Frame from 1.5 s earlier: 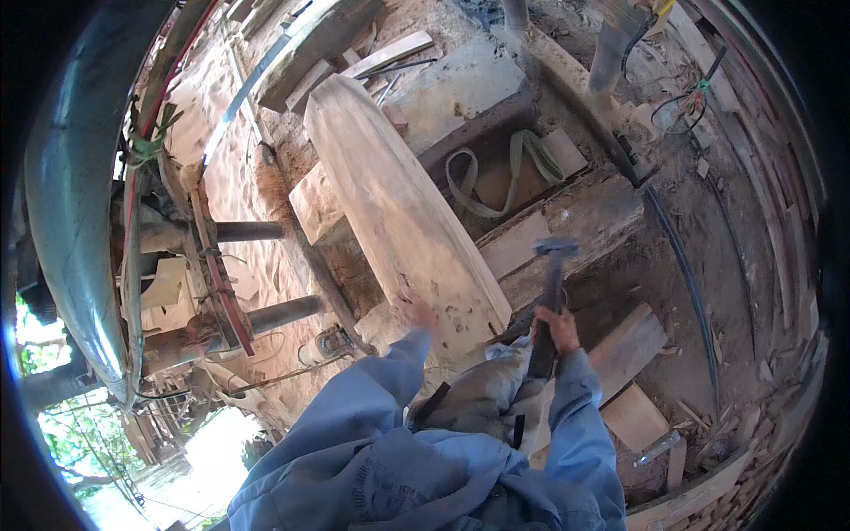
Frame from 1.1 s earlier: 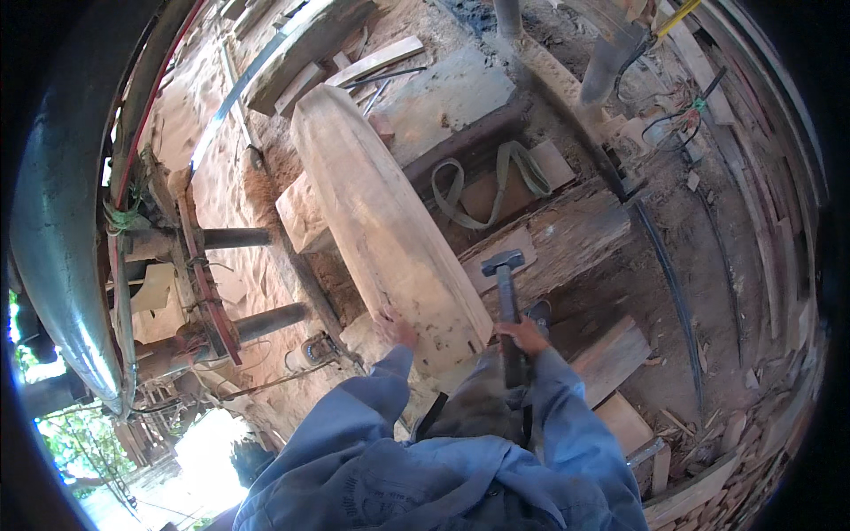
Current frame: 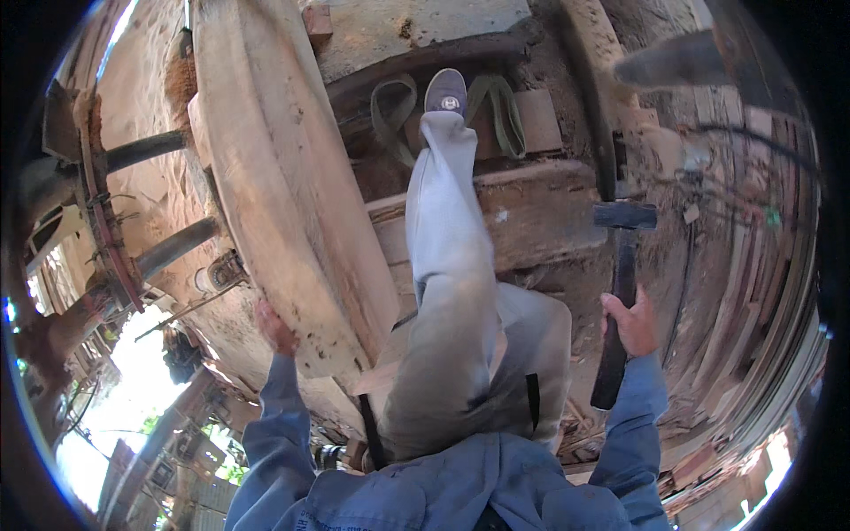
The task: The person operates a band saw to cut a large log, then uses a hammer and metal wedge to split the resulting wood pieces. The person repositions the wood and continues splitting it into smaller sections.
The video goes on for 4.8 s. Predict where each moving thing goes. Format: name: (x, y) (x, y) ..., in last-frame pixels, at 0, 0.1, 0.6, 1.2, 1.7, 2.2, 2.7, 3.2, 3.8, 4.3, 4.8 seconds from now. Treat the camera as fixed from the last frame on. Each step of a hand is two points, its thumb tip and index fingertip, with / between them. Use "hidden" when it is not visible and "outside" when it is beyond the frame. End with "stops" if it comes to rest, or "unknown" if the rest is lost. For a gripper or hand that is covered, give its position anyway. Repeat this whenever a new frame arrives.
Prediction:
steel hammer with dark handle: (622, 285) (614, 245) (521, 45) outside outside outside outside outside outside outside outside
large rebar staple (log dog): outside outside outside outside outside outside outside outside outside outside (347, 3)
left hand: (265, 304)/(262, 294) (271, 314)/(265, 301) (225, 87)/(212, 74) outside outside outside outside outside outside outside outside
right hand: (606, 294)/(614, 287) (598, 254)/(606, 247) (508, 46)/(526, 56) outside outside outside outside outside outside outside outside

